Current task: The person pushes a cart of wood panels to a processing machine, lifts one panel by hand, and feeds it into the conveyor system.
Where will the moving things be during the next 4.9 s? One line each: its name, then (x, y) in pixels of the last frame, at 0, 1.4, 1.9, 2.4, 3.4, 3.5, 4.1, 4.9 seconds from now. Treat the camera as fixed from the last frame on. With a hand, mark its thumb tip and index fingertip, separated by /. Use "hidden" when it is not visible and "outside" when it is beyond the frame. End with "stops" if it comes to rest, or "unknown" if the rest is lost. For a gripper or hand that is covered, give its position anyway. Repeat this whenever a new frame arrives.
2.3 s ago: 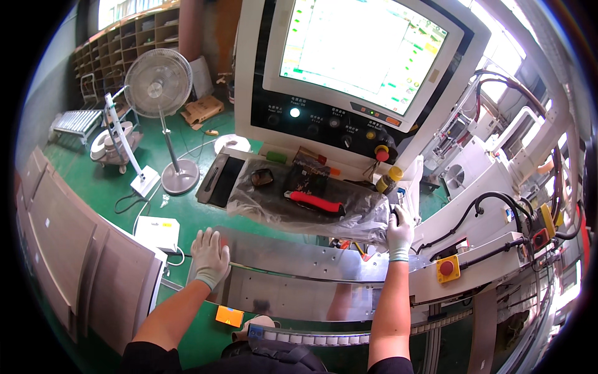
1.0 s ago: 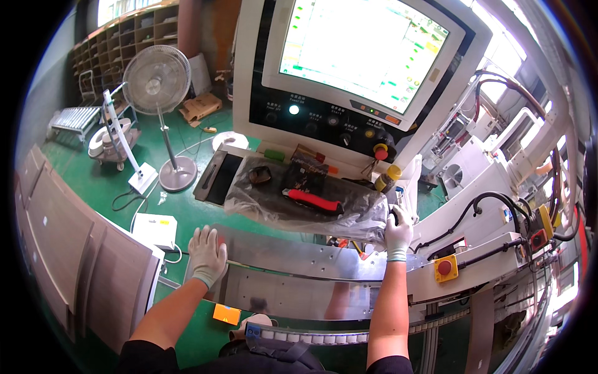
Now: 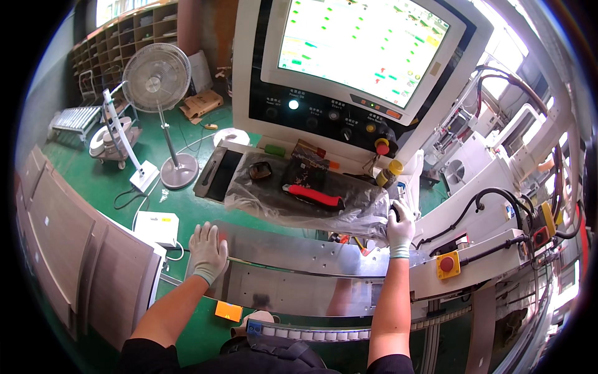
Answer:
left hand: (223, 244)/(213, 228) (217, 242)/(210, 224) (212, 236)/(206, 221) (211, 238)/(206, 222) (220, 243)/(211, 227) stops

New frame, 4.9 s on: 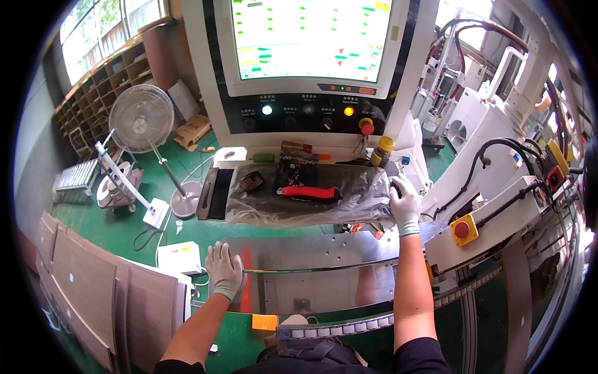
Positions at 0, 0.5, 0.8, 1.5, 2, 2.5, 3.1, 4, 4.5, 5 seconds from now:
brown wood panel with white label: (518, 292) (518, 292) (518, 292) (518, 292) (518, 292) (544, 285) (532, 289) stops
black computer mouse: (397, 189) (391, 186) (393, 185) (414, 192) hidden hidden hidden hidden hidden hidden
left hand: (236, 259)/(225, 245) (228, 254)/(220, 241) (226, 250)/(218, 238) (376, 320)/(376, 301) (473, 322)/(471, 318) (503, 278)/(498, 279) (506, 277)/(501, 279) (506, 277)/(502, 279) (504, 280)/(500, 282) (507, 284)/(503, 287)
right hand: (393, 189)/(395, 179) (389, 185)/(390, 181) (389, 183)/(390, 182) (422, 368)/(422, 363) (486, 363)/(487, 359) (526, 308)/(530, 305) (528, 297)/(522, 307) (527, 297)/(521, 307) (529, 297)/(523, 307) (526, 302)/(525, 305)

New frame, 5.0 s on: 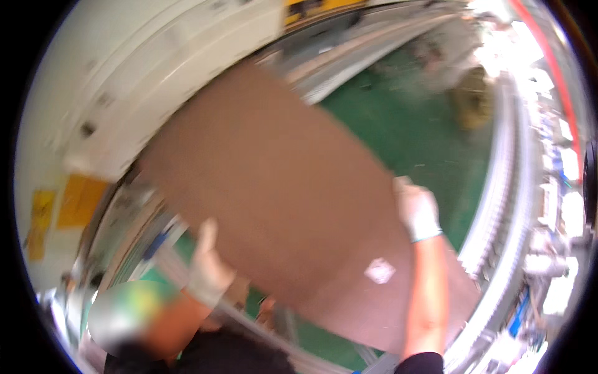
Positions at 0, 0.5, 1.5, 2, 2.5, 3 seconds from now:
brown wood panel with white label: (304, 215) (301, 225) (289, 230) (291, 234) (303, 255) (299, 239)
left hand: (206, 220)/(233, 208) (196, 225)/(220, 212) (200, 234)/(223, 224) (219, 262)/(242, 252) (255, 307)/(270, 298) (176, 258)/(183, 251)
right hand: (400, 187)/(403, 190) (385, 193)/(385, 193) (401, 199)/(403, 215) (414, 223)/(410, 233) (422, 257)/(419, 266) (432, 265)/(437, 263)

